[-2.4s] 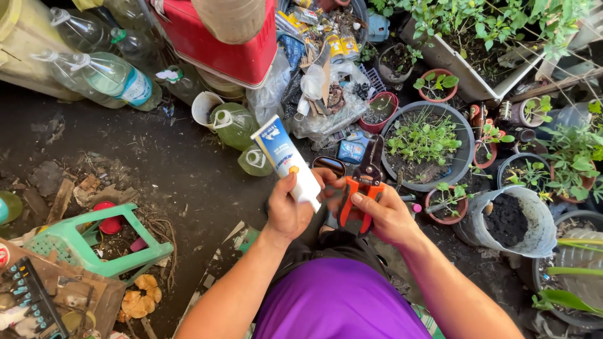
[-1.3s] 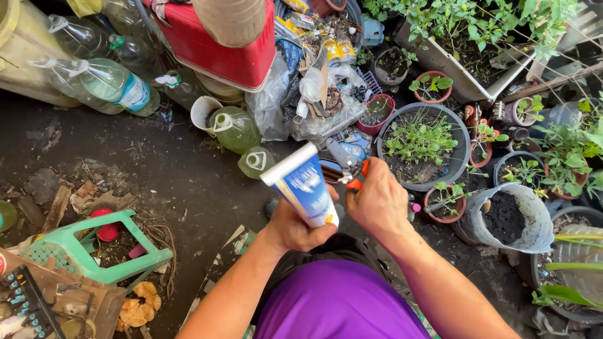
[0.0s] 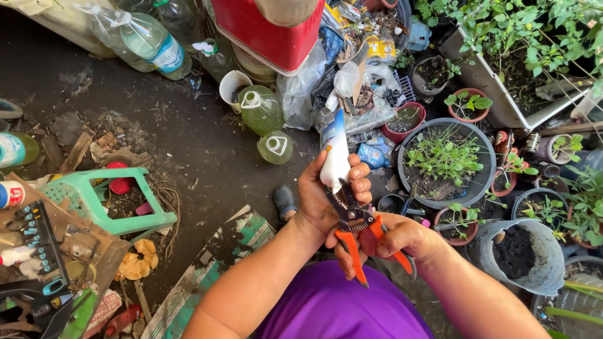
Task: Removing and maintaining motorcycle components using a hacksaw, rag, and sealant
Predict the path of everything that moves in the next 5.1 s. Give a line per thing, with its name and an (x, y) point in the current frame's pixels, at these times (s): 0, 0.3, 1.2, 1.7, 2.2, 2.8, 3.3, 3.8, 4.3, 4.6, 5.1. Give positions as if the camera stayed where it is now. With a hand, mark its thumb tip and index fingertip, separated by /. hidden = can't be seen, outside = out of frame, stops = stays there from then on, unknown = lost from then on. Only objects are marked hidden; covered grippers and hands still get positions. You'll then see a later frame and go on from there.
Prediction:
blue and white oil tube: (334, 153) (335, 155) (368, 137) (384, 134) (350, 146) (298, 96) (299, 99) (301, 101) (193, 158) (129, 196) (80, 245)
orange-handled wire stripper pliers: (358, 224) (359, 221) (354, 217) (349, 215) (351, 225) (378, 175) (370, 168) (398, 168) (317, 178) (245, 204) (173, 188)
left hand: (325, 153)/(350, 164) (326, 151)/(349, 161) (329, 181)/(325, 173) (327, 177)/(327, 177) (317, 131)/(358, 148) (313, 107)/(312, 102) (298, 115)/(322, 117) (308, 120)/(316, 112) (216, 179)/(197, 167) (134, 204)/(144, 191) (90, 242)/(97, 243)
right hand: (387, 255)/(328, 244) (384, 252)/(332, 243) (358, 248)/(350, 245) (352, 236)/(347, 230) (364, 258)/(330, 242) (360, 178)/(351, 168) (332, 186)/(332, 174) (347, 174)/(358, 156) (305, 198)/(298, 181) (248, 210)/(232, 205) (202, 219)/(173, 199)

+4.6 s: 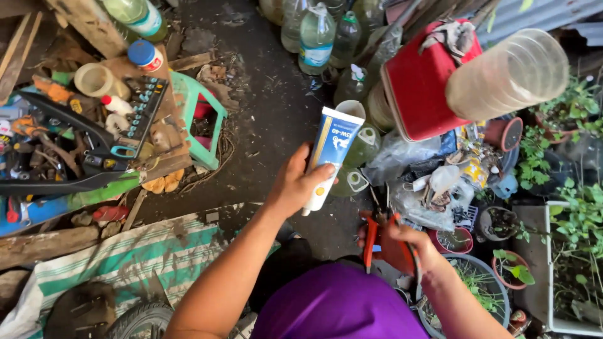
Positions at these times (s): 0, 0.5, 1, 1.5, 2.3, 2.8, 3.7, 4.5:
blue and white oil tube: (330, 155) (268, 160) (265, 161) (266, 164) (261, 169) (258, 171) (264, 169) (246, 173)
orange-handled wire stripper pliers: (383, 224) (337, 169) (318, 162) (319, 164) (309, 166) (317, 166) (312, 165) (302, 173)
left hand: (339, 166)/(334, 158) (286, 166)/(275, 167) (280, 153)/(269, 151) (284, 156)/(275, 154) (282, 160)/(277, 159) (281, 163)/(276, 162) (291, 159)/(285, 160) (258, 165)/(252, 161)
right hand: (395, 233)/(360, 214) (345, 209)/(323, 174) (331, 193)/(306, 150) (335, 195)/(312, 154) (316, 198)/(301, 183) (334, 201)/(306, 180) (320, 196)/(309, 183) (310, 202)/(294, 189)

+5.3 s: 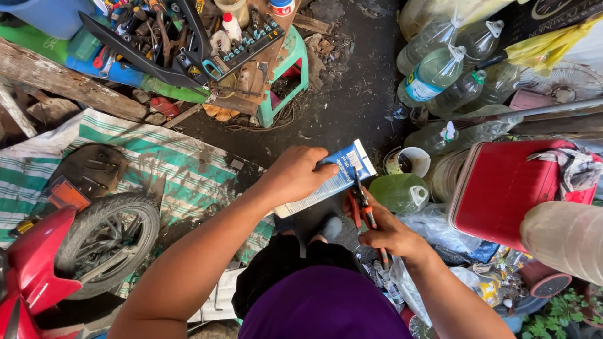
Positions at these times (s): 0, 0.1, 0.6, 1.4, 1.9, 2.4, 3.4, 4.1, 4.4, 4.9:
blue and white oil tube: (325, 181) (323, 180) (316, 186) (312, 184) (311, 183) (322, 180) (226, 50) (198, 96) (186, 60) (254, 27)
orange-handled wire stripper pliers: (363, 204) (362, 204) (357, 209) (354, 207) (353, 206) (365, 198) (328, 133) (257, 69) (233, 53) (237, 50)
left hand: (333, 169)/(319, 176) (334, 171)/(319, 176) (334, 190)/(317, 179) (335, 186)/(323, 179) (337, 185)/(322, 180) (345, 181)/(331, 176) (240, 46)/(236, 52) (217, 83)/(201, 92) (189, 40)/(188, 57) (224, 8)/(228, 9)
right hand: (359, 239)/(347, 186) (358, 239)/(348, 187) (357, 245)/(343, 202) (354, 245)/(339, 214) (348, 243)/(337, 211) (362, 236)/(352, 211) (303, 127)/(309, 120) (231, 51)/(265, 56) (217, 33)/(232, 40) (244, 35)/(247, 37)

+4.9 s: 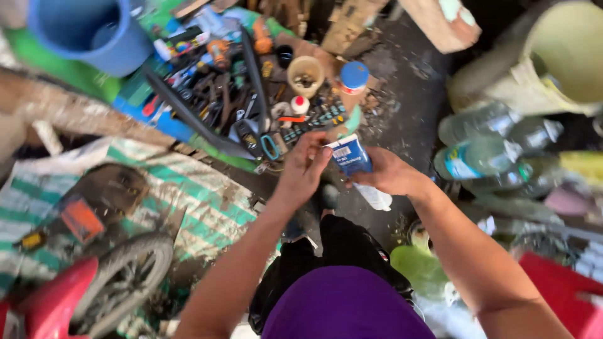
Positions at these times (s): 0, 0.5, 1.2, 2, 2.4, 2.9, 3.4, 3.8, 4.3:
blue and white oil tube: (359, 171) (422, 261) outside outside outside outside outside outside outside
left hand: (332, 150)/(331, 140) (428, 234)/(414, 228) outside outside outside outside outside outside outside
right hand: (347, 178)/(347, 175) (405, 241)/(421, 259) outside outside outside outside outside outside outside

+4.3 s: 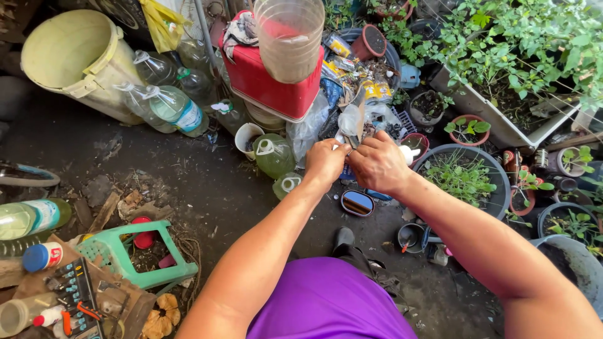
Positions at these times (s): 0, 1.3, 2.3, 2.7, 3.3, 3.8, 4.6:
blue and white oil tube: (367, 163) (278, 186) (122, 196) (85, 254) outside outside outside
left hand: (349, 145)/(347, 151) (261, 175)/(267, 179) (109, 197)/(119, 201) (81, 256)/(83, 261) outside outside outside
right hand: (350, 158)/(361, 166) (262, 188)/(269, 187) (121, 187)/(128, 189) (63, 244)/(78, 244) outside outside outside

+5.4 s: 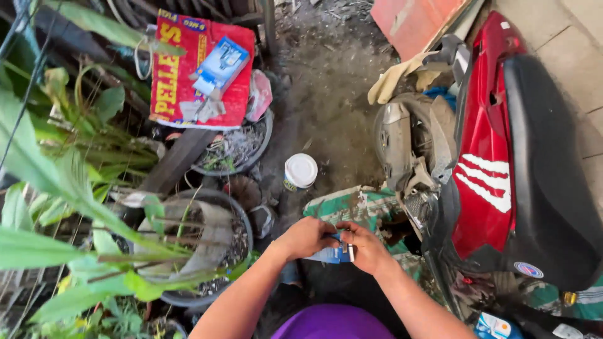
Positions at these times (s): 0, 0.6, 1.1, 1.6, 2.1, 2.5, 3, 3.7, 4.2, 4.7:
blue and white oil tube: (322, 251) (358, 96) (369, 14) outside outside outside outside outside outside outside
left hand: (337, 241)/(334, 237) (373, 77)/(368, 81) outside outside outside outside outside outside outside outside
right hand: (339, 234)/(336, 224) (373, 87)/(367, 86) (380, 14)/(375, 18) outside outside outside outside outside outside outside

